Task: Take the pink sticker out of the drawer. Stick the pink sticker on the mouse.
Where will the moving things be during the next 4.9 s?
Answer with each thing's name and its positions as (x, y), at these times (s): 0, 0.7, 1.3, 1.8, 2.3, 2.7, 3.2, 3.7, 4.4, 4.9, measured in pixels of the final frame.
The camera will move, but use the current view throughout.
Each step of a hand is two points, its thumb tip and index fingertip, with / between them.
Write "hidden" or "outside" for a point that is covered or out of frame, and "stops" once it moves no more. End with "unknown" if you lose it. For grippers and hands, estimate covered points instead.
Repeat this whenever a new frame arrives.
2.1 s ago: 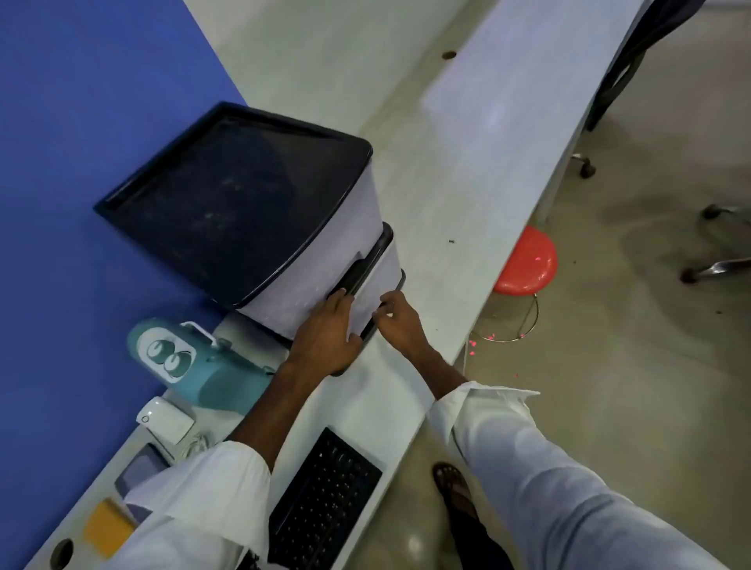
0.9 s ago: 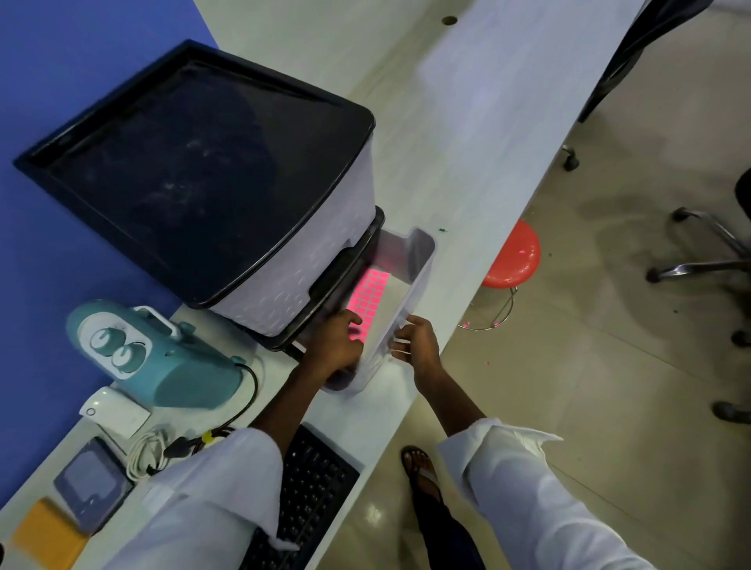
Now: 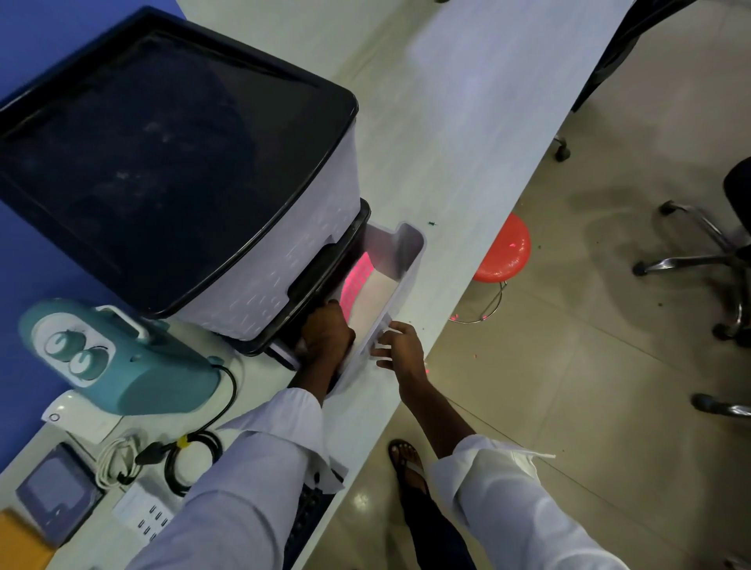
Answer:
grey plastic drawer: (381, 296) (378, 291) (361, 263) (345, 291) stops
pink sticker sheet: (356, 286) (329, 319) (315, 311) (217, 398) outside outside outside (83, 569) outside outside
left hand: (342, 330)/(332, 312) (295, 357)/(290, 335) (281, 355)/(285, 332) (192, 455)/(200, 446) outside outside outside outside outside outside
right hand: (383, 343)/(384, 333) (364, 343)/(380, 324) (326, 314)/(331, 306) (265, 429)/(250, 431) outside outside outside outside outside outside

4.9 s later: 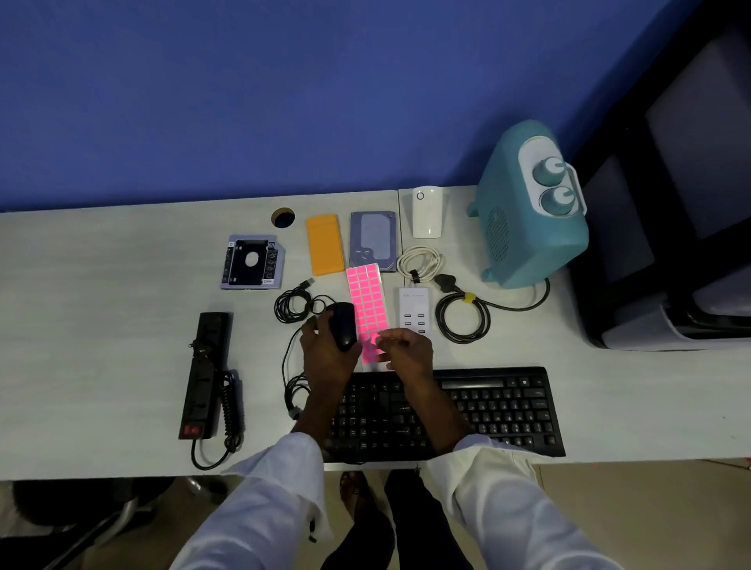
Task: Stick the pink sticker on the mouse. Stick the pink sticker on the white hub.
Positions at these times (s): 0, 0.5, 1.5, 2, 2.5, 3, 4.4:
black wired mouse: (343, 326) (334, 323) (328, 329) (325, 318) (330, 320) stops
small pink sticker: (377, 338) (368, 325) (322, 319) hidden hidden hidden hidden
left hand: (361, 345)/(332, 316) (331, 325)/(333, 311) (315, 334)/(331, 319) (336, 328)/(308, 301) (350, 335)/(324, 307) (366, 361)/(350, 350) (374, 325)/(371, 337)
right hand: (379, 341)/(379, 338) (367, 325)/(365, 324) (321, 319)/(338, 309) (362, 328)/(368, 320) (383, 347)/(388, 331) (396, 362)/(404, 367) (390, 358)/(394, 362)

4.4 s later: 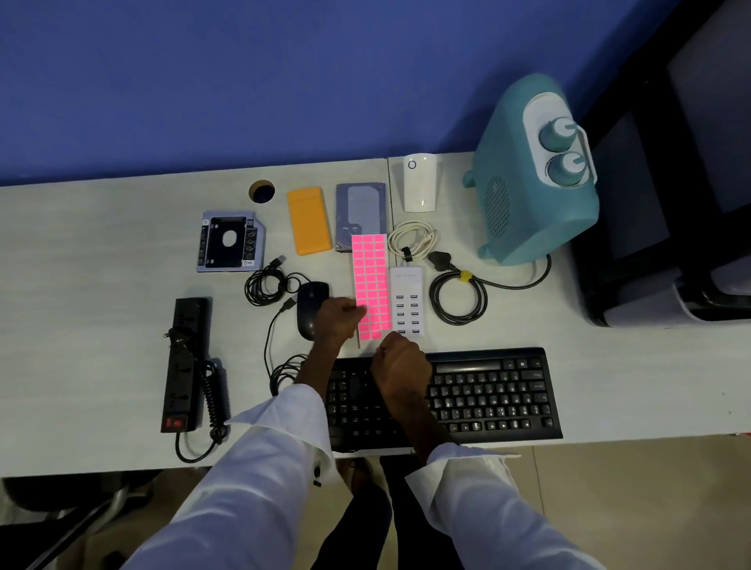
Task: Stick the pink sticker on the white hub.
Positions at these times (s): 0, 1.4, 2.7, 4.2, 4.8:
pink sticker sheet: (372, 288) (353, 278) stops
white USB hub: (407, 301) (407, 301) (409, 292) (401, 292) (419, 289)
small pink sticker: hidden hidden (441, 317) (409, 297) hidden
left hand: (364, 308)/(361, 322) (354, 324)/(357, 318) (431, 309)/(394, 274) (407, 292)/(395, 275) (424, 300)/(403, 273)
right hand: (381, 344)/(385, 347) (365, 331)/(362, 324) (441, 318)/(440, 316) (416, 299)/(423, 289) (437, 309)/(439, 293)

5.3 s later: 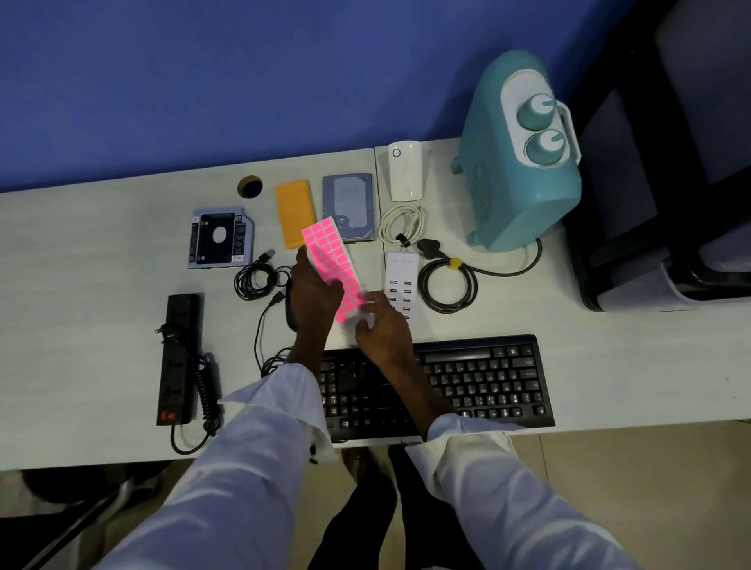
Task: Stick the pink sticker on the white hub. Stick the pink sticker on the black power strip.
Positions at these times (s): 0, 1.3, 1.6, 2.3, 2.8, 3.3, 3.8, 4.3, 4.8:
pink sticker sheet: (333, 268) (350, 260) (356, 262) stops
small pink sticker: hidden hidden hidden hidden hidden (345, 305) (342, 305) (323, 315) (245, 334)
left hand: (336, 281)/(308, 250) (337, 286)/(336, 300) (333, 303)/(328, 300) (338, 309)/(338, 304) (336, 307)/(338, 303) (339, 311)/(342, 303) (338, 301)/(341, 301) (314, 317)/(319, 314) (209, 340)/(191, 329)
right hand: (359, 323)/(360, 301) (347, 310)/(364, 301) (345, 314)/(347, 310) (345, 318)/(346, 312) (347, 321)/(346, 317) (342, 313)/(348, 316) (353, 313)/(355, 318) (324, 311)/(320, 313) (242, 338)/(244, 334)

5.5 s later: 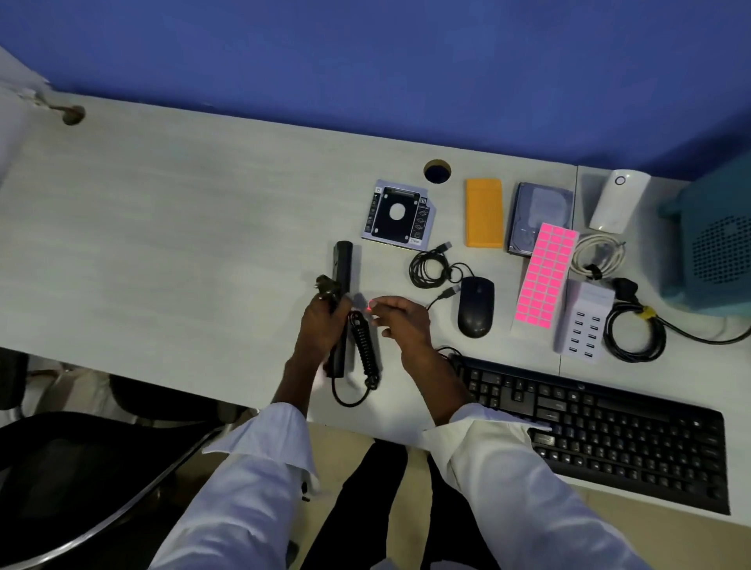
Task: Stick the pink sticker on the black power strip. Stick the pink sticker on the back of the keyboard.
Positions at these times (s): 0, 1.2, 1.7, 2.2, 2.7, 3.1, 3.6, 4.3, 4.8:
black power strip: (338, 308) (344, 312) (335, 302) (341, 310) (346, 308) (354, 309) (339, 312) (367, 325) (367, 325)
small pink sticker: (368, 309) (350, 302) hidden hidden hidden hidden hidden hidden hidden
left hand: (346, 295)/(343, 309) (334, 293)/(361, 310) (343, 293)/(340, 312) (368, 303)/(333, 292) (367, 303)/(333, 293) (359, 317)/(330, 293) (350, 328)/(316, 300) (517, 296)/(518, 266) (532, 303)/(525, 287)
right hand: (373, 309)/(371, 305) (354, 299)/(370, 294) (350, 331)/(354, 318) (361, 331)/(367, 318) (367, 327)/(365, 318) (370, 327)/(365, 318) (394, 331)/(391, 325) (532, 335)/(541, 324) (542, 341)/(551, 327)

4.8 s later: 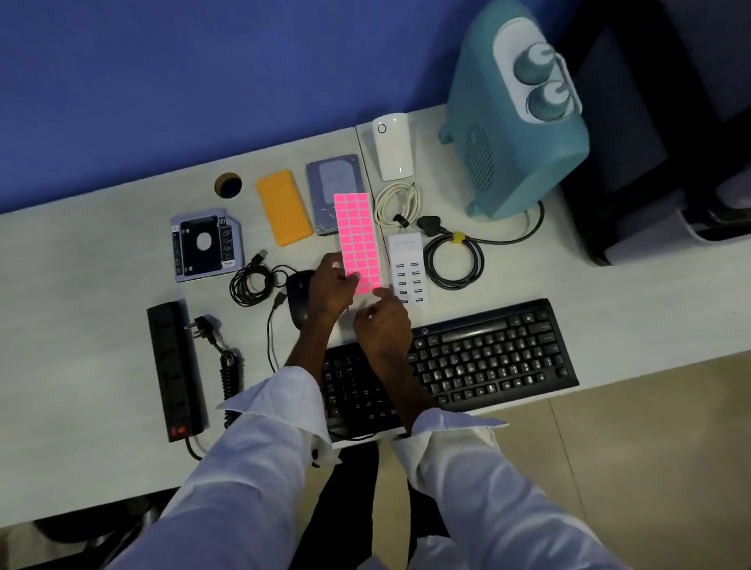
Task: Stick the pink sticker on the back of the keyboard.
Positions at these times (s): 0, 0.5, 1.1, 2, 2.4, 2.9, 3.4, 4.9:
black keyboard: (440, 367) (440, 367) (440, 367) (440, 367) (440, 367) (436, 371) (440, 336) (435, 306)
small pink sticker: hidden hidden hidden (378, 306) (444, 353) (461, 420) (469, 395) (444, 307)
left hand: (354, 274)/(346, 261) (351, 286)/(336, 263) (358, 290)/(361, 287) (378, 308)/(378, 305) (437, 397)/(423, 335) (424, 432)/(436, 341) (416, 373)/(433, 335) (397, 332)/(422, 292)
right hand: (366, 308)/(375, 290) (367, 299)/(366, 297) (367, 301)/(363, 295) (388, 306)/(382, 304) (448, 353)/(450, 351) (466, 426)/(466, 423) (472, 399)/(474, 399) (458, 329)/(461, 321)

